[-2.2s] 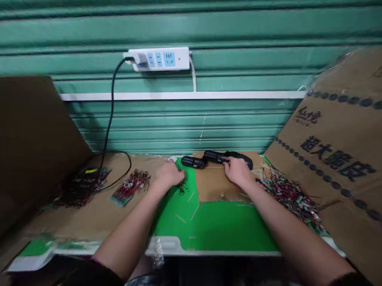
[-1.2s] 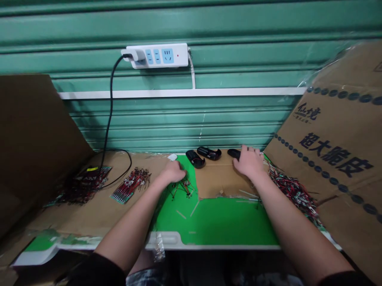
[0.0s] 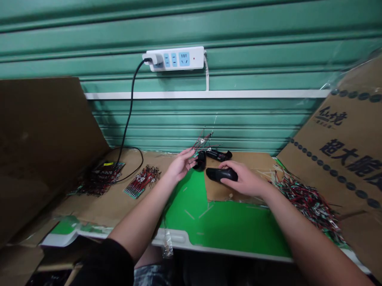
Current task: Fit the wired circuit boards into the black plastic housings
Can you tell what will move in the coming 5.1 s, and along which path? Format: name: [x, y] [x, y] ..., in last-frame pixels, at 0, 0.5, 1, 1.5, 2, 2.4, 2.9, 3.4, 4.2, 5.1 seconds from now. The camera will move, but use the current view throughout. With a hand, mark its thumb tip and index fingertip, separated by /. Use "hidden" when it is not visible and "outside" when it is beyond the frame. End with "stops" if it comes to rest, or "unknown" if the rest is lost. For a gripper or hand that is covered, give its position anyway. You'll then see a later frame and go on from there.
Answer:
wide black plastic housing: [221, 175] [218, 184] [217, 204] stops
bunch of wired circuit boards: [201, 146] [203, 151] [203, 149] [221, 159] [222, 162] [221, 164] [210, 159] [221, 164] [218, 167] [218, 170]
left hand: [196, 151]/[194, 149] [201, 154]/[197, 153] [204, 155]/[197, 154] [218, 168]/[212, 163] [220, 172]/[215, 164] [218, 175]/[213, 167] [217, 167]/[208, 163] [217, 166]/[217, 170] [220, 166]/[216, 171] [220, 166]/[215, 168]
right hand: [223, 179]/[219, 170] [230, 183]/[216, 182] [229, 193]/[214, 196] [217, 167]/[218, 171] [217, 169]/[218, 172] [218, 171]/[219, 172] [225, 168]/[228, 171] [222, 170]/[224, 170] [219, 174]/[222, 175] [219, 175]/[220, 175]

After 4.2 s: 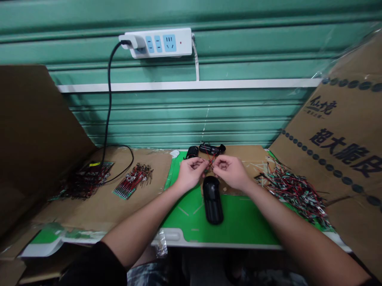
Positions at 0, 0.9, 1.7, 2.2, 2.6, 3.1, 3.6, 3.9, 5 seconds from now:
wide black plastic housing: [213, 199] [213, 199] [213, 199] [210, 198] [200, 174] [203, 170] [204, 171] stops
single wired circuit board: hidden hidden [215, 161] [224, 151] [221, 154] [206, 161] [208, 165] [208, 166] [211, 168]
left hand: [212, 161]/[208, 167] [212, 162]/[208, 164] [215, 165]/[205, 159] [215, 189]/[207, 186] [203, 163]/[207, 167] [209, 164]/[207, 162] [209, 165]/[208, 162] [210, 165]/[209, 162] [212, 167]/[209, 160]
right hand: [212, 169]/[215, 170] [211, 171]/[213, 170] [217, 160]/[212, 160] [221, 153]/[220, 149] [216, 156]/[216, 151] [210, 165]/[207, 161] [208, 167]/[207, 163] [208, 168]/[207, 163] [208, 166]/[210, 170]

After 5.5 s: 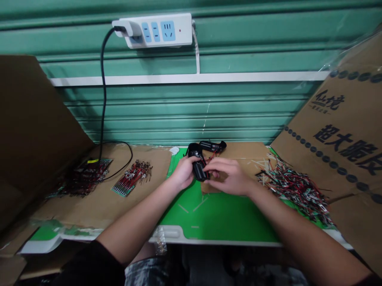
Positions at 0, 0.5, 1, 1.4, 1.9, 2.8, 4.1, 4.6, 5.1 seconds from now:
wide black plastic housing: [199, 164] [209, 176] [209, 179] [209, 179] [206, 179] [200, 174] [181, 140] [186, 143] [189, 146]
bunch of wired circuit boards: [210, 161] [210, 161] [210, 161] [210, 161] [210, 161] [210, 161] [210, 161] [212, 176] [212, 176]
single wired circuit board: [206, 170] [213, 163] [213, 164] [213, 164] [209, 165] [204, 166] [180, 143] [186, 145] [187, 146]
left hand: [201, 158]/[201, 156] [218, 169]/[214, 161] [215, 166]/[217, 162] [213, 164]/[216, 163] [208, 162]/[213, 163] [206, 164]/[208, 162] [188, 149]/[181, 144] [192, 151]/[188, 150] [194, 153]/[192, 153]
right hand: [207, 180]/[203, 172] [213, 160]/[213, 158] [212, 160]/[213, 160] [215, 159]/[211, 160] [214, 164]/[208, 164] [210, 183]/[204, 167] [217, 164]/[208, 152] [212, 174]/[211, 177] [218, 176]/[215, 177]

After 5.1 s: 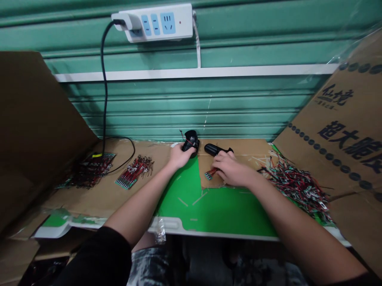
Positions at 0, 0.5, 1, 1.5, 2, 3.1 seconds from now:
wide black plastic housing: [189, 141] [188, 140] [186, 139] [193, 140] [195, 141] [215, 147]
small black plastic housing: [195, 149] [195, 149] [195, 149] [192, 151] [188, 149] [208, 154]
bunch of wired circuit boards: [212, 172] [207, 177] [201, 184] stops
left hand: [195, 149]/[193, 149] [193, 146]/[192, 148] [192, 144]/[191, 148] [199, 144]/[191, 147] [201, 148]/[199, 142] [209, 166]/[216, 150]
right hand: [217, 171]/[215, 173] [217, 150]/[215, 149] [204, 181]/[202, 182] [218, 157]/[219, 143] [220, 160]/[220, 148] [214, 164]/[216, 141]

